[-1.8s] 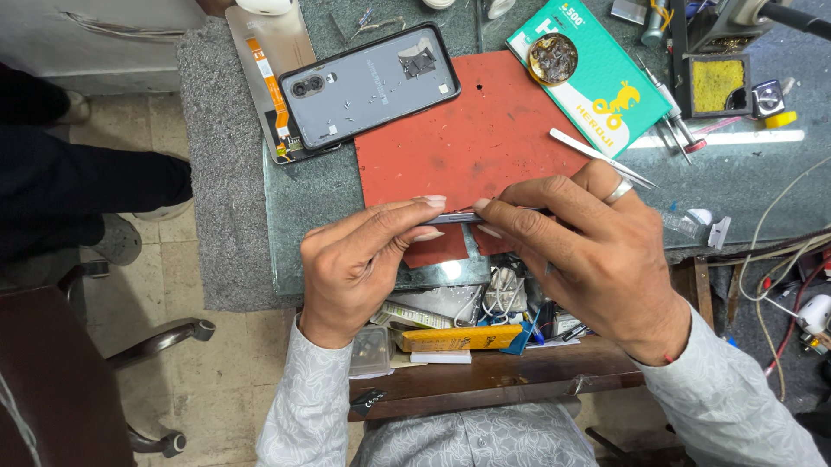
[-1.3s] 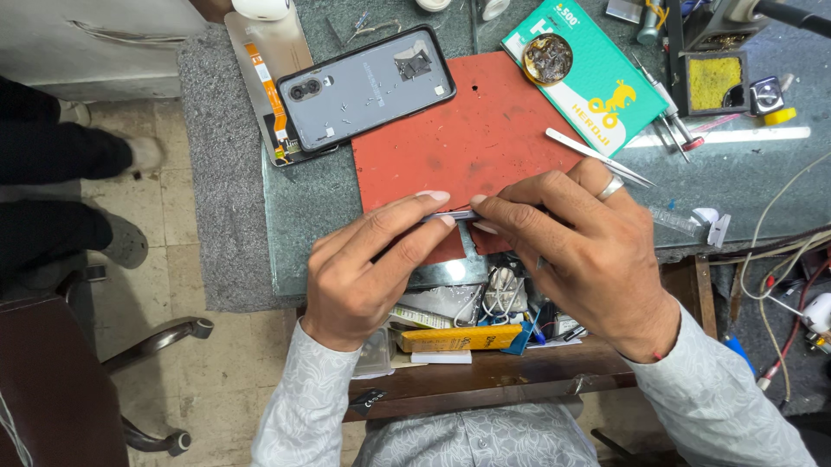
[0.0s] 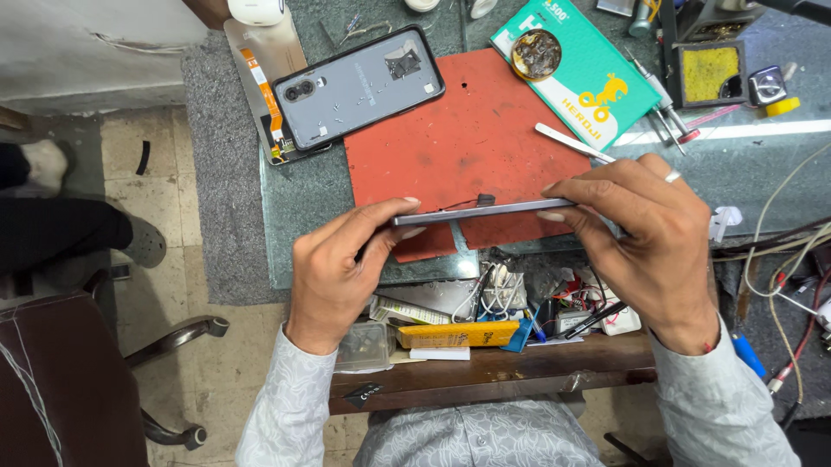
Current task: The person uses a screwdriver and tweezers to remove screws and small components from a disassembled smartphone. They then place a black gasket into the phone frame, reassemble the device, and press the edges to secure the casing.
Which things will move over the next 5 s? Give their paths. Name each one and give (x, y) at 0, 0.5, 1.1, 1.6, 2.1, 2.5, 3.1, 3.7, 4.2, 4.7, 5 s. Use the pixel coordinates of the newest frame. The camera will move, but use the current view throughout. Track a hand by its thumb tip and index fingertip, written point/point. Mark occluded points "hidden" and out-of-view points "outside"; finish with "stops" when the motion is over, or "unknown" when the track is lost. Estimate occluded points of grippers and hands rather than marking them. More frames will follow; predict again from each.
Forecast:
opened smartphone with printed screen film: (483, 210) (476, 203) (418, 229) (415, 224) (407, 189) (405, 189) (412, 191) (411, 197) (420, 204) stops
blue utility knife: hidden (649, 243) (564, 295) (546, 299) (653, 203) (744, 123) (762, 129) stops
left hand: (401, 227)/(409, 198) (400, 228)/(412, 186) (296, 216)/(437, 152) (311, 196)/(442, 148) (309, 147)/(420, 101) (310, 152)/(417, 100) (310, 154)/(437, 108) (315, 163)/(452, 116) (325, 173)/(466, 126) (333, 176)/(468, 124) (335, 175)/(463, 132)
right hand: (563, 209)/(559, 188) (558, 237)/(566, 216) (495, 291)/(493, 272) (476, 298)/(476, 274) (656, 151)/(670, 134) (707, 99)/(737, 84) (490, 213)/(509, 195) (462, 238)/(481, 216) (465, 238)/(493, 233) (470, 245)/(501, 237) (472, 243)/(483, 228)

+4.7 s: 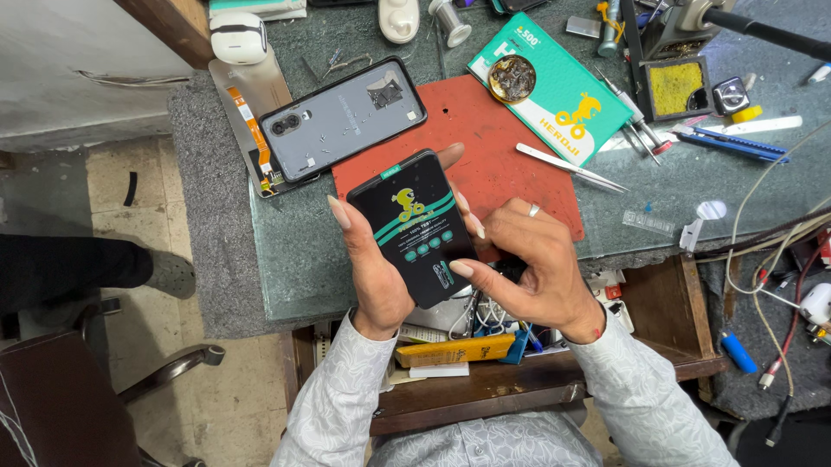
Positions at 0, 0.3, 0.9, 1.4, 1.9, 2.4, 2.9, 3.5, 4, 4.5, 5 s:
opened smartphone with printed screen film: (413, 228) (413, 226) (432, 226) (491, 179) (469, 191) (458, 202) (466, 201) (459, 208) stops
precision screwdriver with red cap: (630, 109) (630, 109) (630, 109) (630, 109) (630, 109) (630, 109) (633, 104) (701, 86) (440, 151) (429, 60) (411, 68)
left hand: (318, 210)/(449, 151) (321, 208)/(445, 158) (357, 196)/(468, 177) (464, 209)/(466, 169) (374, 189)/(373, 136) (430, 240)/(414, 190) (460, 250)/(435, 167) (462, 231)/(425, 165) (422, 184)/(409, 168) (364, 155)/(358, 151) (371, 158)/(344, 135)
right hand: (458, 267)/(488, 257) (459, 265)/(470, 249) (465, 265)/(465, 240) (507, 224)/(507, 198) (538, 204)/(535, 185) (505, 251)/(483, 223) (657, 143)/(675, 136) (718, 151)/(731, 128) (464, 140)/(463, 97) (427, 77)/outside (402, 88)/(411, 24)

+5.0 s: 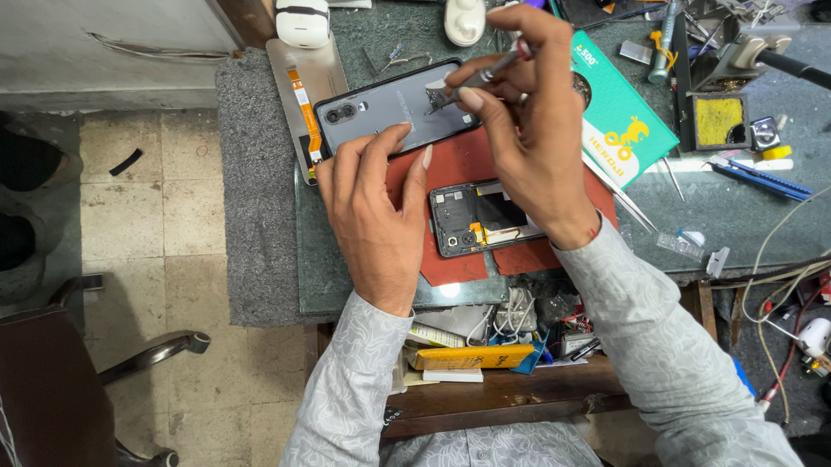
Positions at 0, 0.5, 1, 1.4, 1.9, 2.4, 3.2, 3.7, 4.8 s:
precision screwdriver with red cap: (491, 71) (599, 163) (552, 171) (550, 171) (532, 179) (524, 175) hidden hidden (492, 81)
left hand: (426, 156)/(404, 128) (446, 166)/(442, 156) (451, 166)/(445, 160) (453, 166)/(445, 159) (451, 167)/(444, 161) (449, 166)/(444, 162) (448, 165)/(442, 158) (447, 162)/(441, 160) (407, 155)/(391, 131)
right hand: (472, 89)/(507, 27) (569, 166)/(638, 121) (519, 180)/(577, 136) (518, 182)/(573, 141) (508, 187)/(545, 136) (508, 181)/(546, 128) (486, 181)/(477, 144) (493, 170)/(479, 142) (478, 88)/(516, 52)

